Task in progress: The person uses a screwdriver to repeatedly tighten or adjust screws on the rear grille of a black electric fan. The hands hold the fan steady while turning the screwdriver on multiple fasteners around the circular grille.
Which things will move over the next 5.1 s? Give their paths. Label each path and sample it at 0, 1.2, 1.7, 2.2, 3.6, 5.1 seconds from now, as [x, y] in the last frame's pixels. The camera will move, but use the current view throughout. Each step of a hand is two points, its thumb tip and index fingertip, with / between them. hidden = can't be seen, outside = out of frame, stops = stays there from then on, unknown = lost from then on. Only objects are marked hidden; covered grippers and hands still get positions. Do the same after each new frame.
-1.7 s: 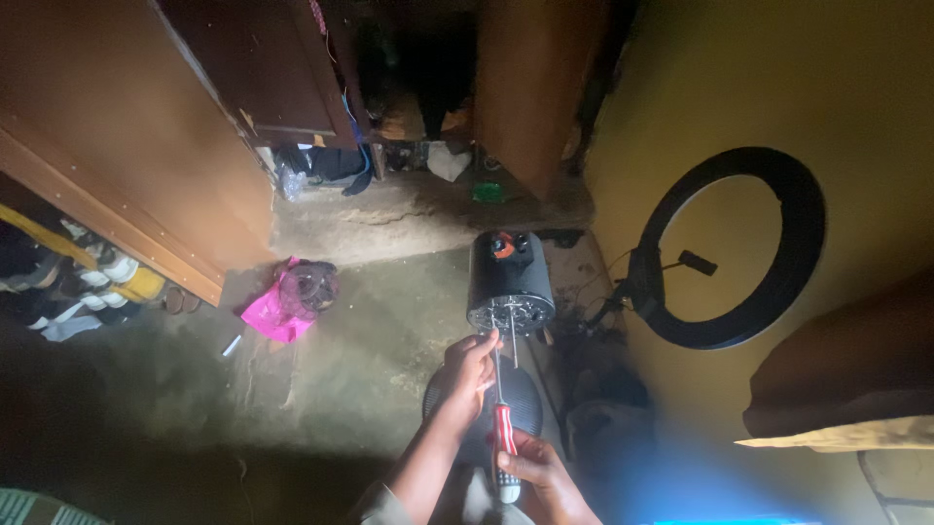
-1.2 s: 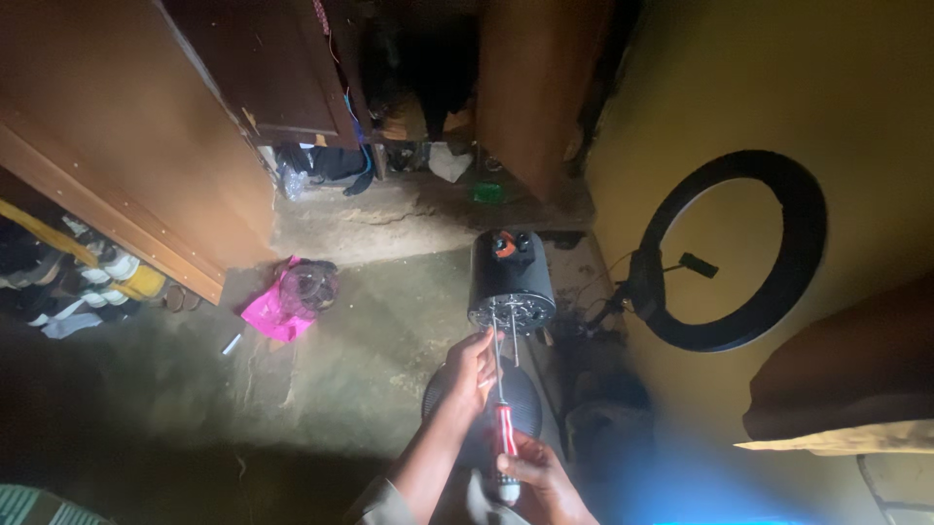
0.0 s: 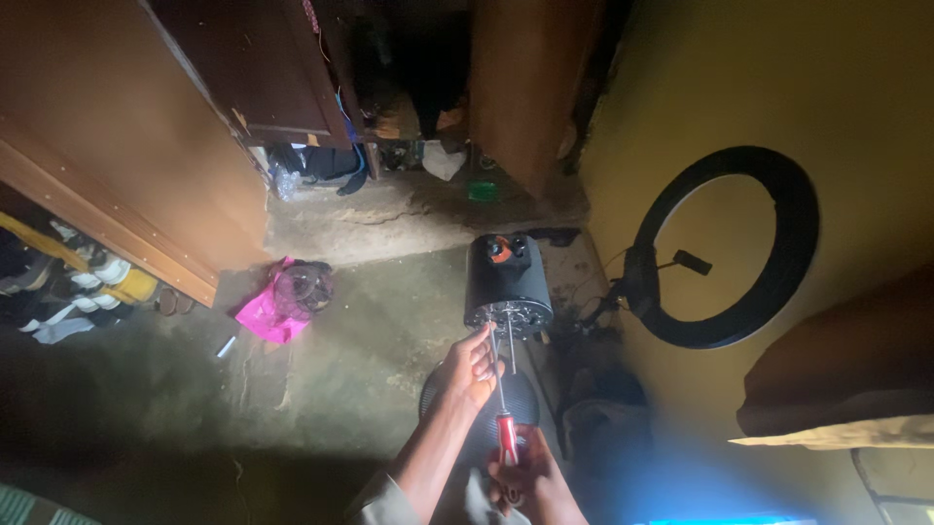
screwdriver with red and white flag-pattern handle: [505, 420] [514, 416] [508, 415] [508, 416] [517, 420] [529, 431]
right hand: [496, 467]/[502, 432] [528, 447]/[520, 426] [519, 451]/[510, 432] [520, 456]/[515, 428] [512, 459]/[517, 440] [529, 473]/[530, 452]

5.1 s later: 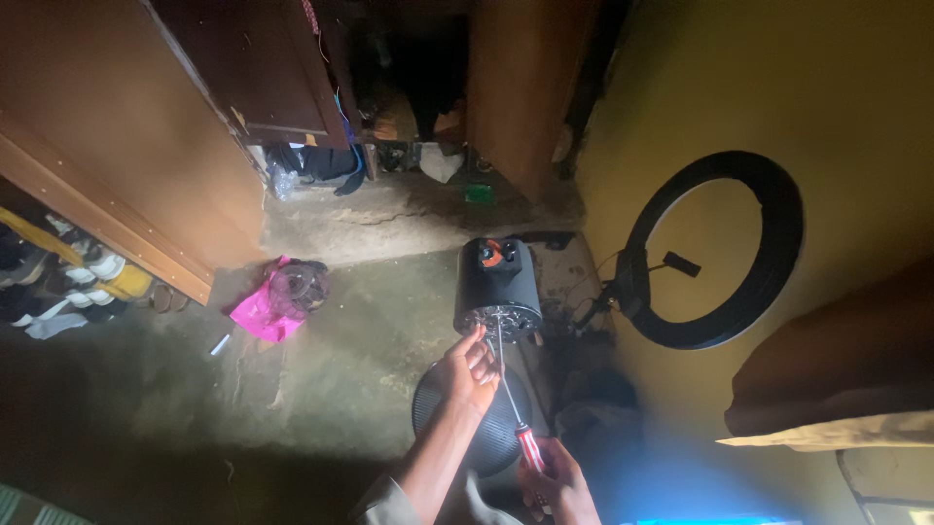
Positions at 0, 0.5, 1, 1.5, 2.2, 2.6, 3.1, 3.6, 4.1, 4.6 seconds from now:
screwdriver with red and white flag-pattern handle: [522, 429] [522, 430] [530, 425] [547, 398] [549, 405] stops
right hand: [522, 471]/[524, 450] [524, 475]/[526, 451] [538, 476]/[536, 446] [549, 439]/[554, 411] [550, 448]/[556, 422] stops

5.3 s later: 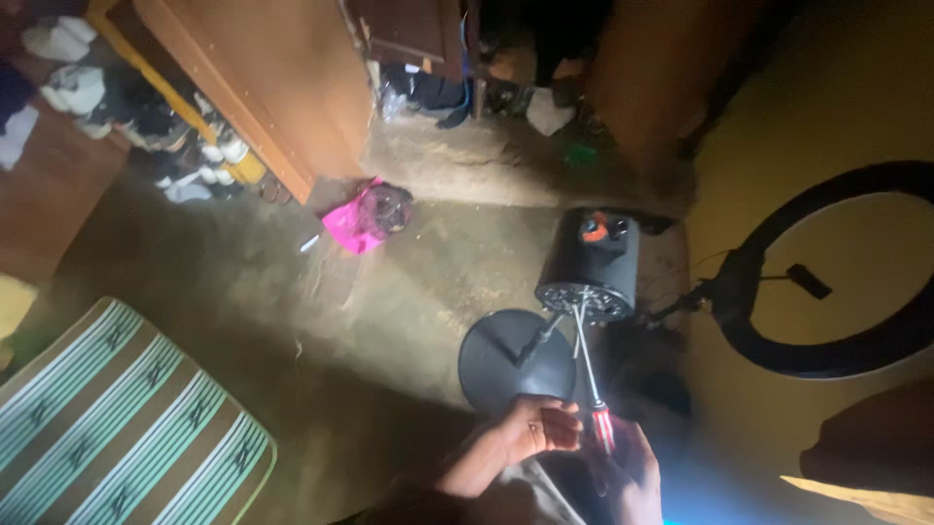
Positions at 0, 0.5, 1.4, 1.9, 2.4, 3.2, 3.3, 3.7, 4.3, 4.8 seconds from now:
screwdriver with red and white flag-pattern handle: [598, 404] [546, 423] [487, 401] [509, 383] [515, 346] [503, 338] [503, 339] [503, 326] [557, 300] [616, 311]
left hand: [556, 400]/[571, 410] [557, 407]/[569, 399] [474, 379]/[498, 381] [493, 340]/[509, 345] [494, 302]/[518, 306] [475, 293]/[504, 294] [478, 292]/[507, 291] [477, 287]/[503, 285] [534, 263]/[564, 273] [515, 267]/[515, 273]
right hand: [595, 444]/[599, 420] [568, 460]/[569, 436] [538, 406]/[524, 402] [549, 309]/[550, 290] [562, 291]/[563, 267] [550, 291]/[549, 260] [550, 292]/[550, 270] [573, 287]/[580, 287] [558, 325]/[556, 308] [628, 333]/[626, 307]

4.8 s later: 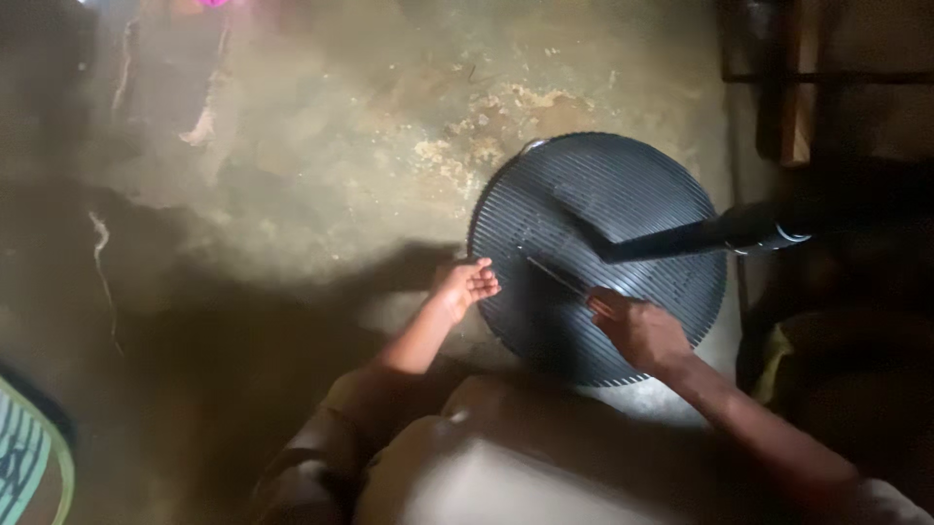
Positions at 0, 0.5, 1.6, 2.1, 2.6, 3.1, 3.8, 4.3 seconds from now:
screwdriver with red and white flag-pattern handle: [585, 296] [579, 291] [571, 281] [563, 285] [559, 295] [568, 296] [562, 379] [539, 477]
small metal screw: [520, 248] [520, 248] [501, 246] [496, 248] [496, 252] [497, 256] hidden hidden
left hand: [487, 261]/[489, 267] [482, 249]/[492, 248] [495, 256]/[499, 246] [494, 247]/[496, 249] [498, 248]/[495, 250] [492, 248]/[495, 258] [481, 306]/[487, 312] [476, 384]/[493, 395]
right hand: [598, 316]/[595, 290] [595, 314]/[593, 296] [578, 289]/[569, 286] [574, 290]/[563, 287] [568, 303]/[562, 296] [591, 313]/[570, 291] [600, 416]/[566, 374] [567, 478]/[548, 470]

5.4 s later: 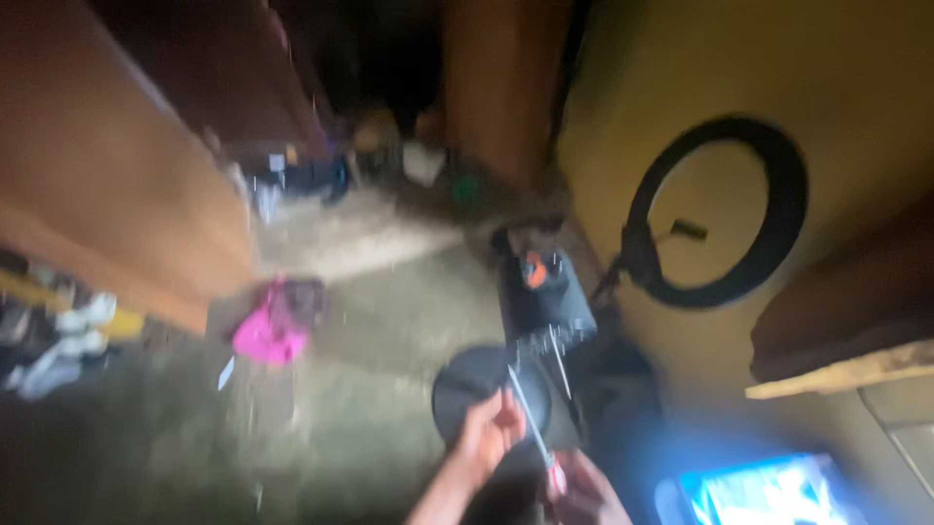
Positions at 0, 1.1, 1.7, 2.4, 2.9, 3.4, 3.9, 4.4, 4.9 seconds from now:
screwdriver with red and white flag-pattern handle: [547, 459] [538, 403] [531, 397] [523, 403] [521, 406] [521, 409] [528, 408] [526, 407] [521, 413]
left hand: [495, 398]/[504, 403] [512, 329]/[518, 331] [505, 321]/[513, 321] [513, 334]/[517, 341] [465, 333]/[478, 331] [495, 337]/[510, 313] [539, 342]/[558, 352] [503, 332]/[512, 338] [519, 341]/[519, 349]
right hand: [551, 478]/[542, 461] [545, 415]/[533, 409] [544, 411]/[524, 401] [531, 420]/[516, 424] [526, 440]/[514, 425] [524, 440]/[514, 425] [518, 442]/[516, 427] [531, 438]/[520, 423] [528, 449]/[516, 425]

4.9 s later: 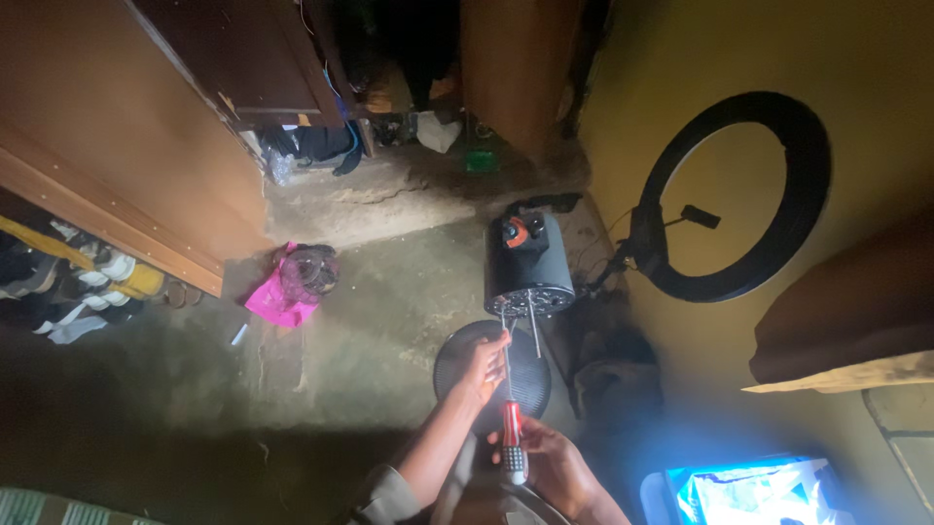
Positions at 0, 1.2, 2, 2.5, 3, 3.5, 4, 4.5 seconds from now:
right hand: [519, 439]/[508, 417] [515, 443]/[509, 419] [522, 436]/[509, 425] [506, 449]/[498, 438] [506, 451]/[509, 438] [511, 447]/[511, 424] [512, 452]/[516, 424] [518, 457]/[526, 421]

